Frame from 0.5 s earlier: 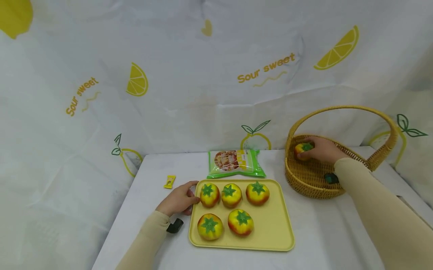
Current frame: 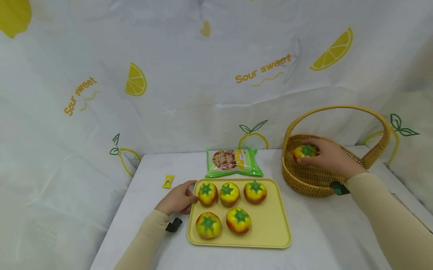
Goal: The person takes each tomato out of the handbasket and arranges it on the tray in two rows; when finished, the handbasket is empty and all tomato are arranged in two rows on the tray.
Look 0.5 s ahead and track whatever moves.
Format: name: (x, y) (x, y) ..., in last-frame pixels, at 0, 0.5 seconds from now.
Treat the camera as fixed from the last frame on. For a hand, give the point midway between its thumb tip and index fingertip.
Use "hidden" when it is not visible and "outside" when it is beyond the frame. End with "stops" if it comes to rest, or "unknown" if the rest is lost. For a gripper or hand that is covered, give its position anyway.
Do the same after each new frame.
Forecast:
yellow-red tomato with green top: (305, 154) (290, 173)
right hand: (304, 152) (291, 171)

